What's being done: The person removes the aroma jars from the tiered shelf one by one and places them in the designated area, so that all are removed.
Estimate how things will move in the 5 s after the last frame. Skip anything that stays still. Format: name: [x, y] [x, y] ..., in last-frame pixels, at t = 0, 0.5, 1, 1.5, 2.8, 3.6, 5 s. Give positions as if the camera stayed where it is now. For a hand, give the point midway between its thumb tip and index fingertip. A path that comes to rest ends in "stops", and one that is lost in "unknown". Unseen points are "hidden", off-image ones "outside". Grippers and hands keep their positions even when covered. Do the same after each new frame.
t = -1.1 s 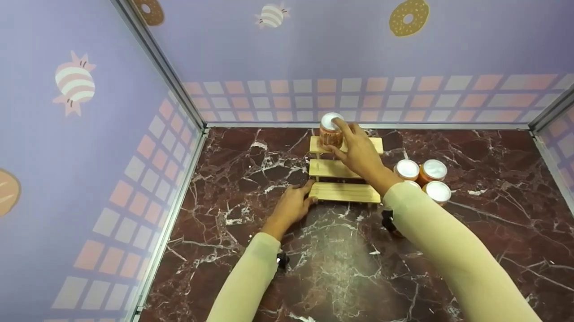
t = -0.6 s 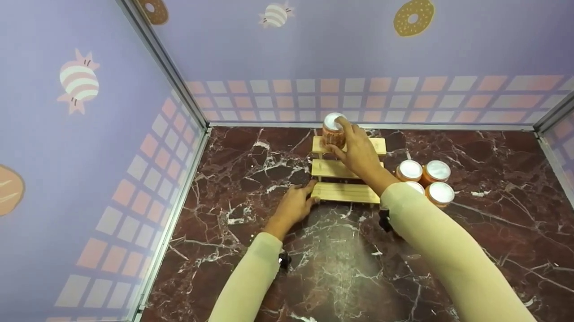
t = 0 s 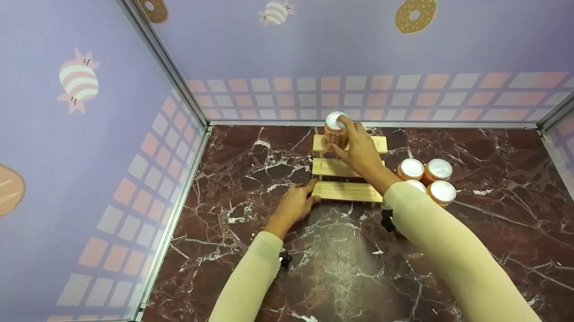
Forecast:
orange aroma jar with white lid: [335, 129] [341, 128] [355, 130] [375, 142] [419, 169] [437, 181] [453, 202]
right hand: [331, 130] [337, 129] [351, 133] [372, 143] [417, 170] [434, 182] [453, 204]

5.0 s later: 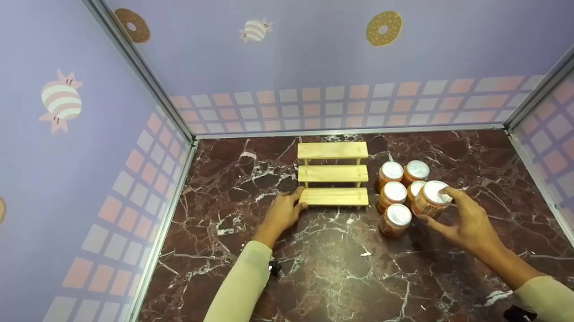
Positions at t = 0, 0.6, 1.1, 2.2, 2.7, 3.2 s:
orange aroma jar with white lid: [431, 199] [430, 207] [425, 215] [423, 220] stops
right hand: [431, 201] [430, 209] [423, 215] [421, 220] stops

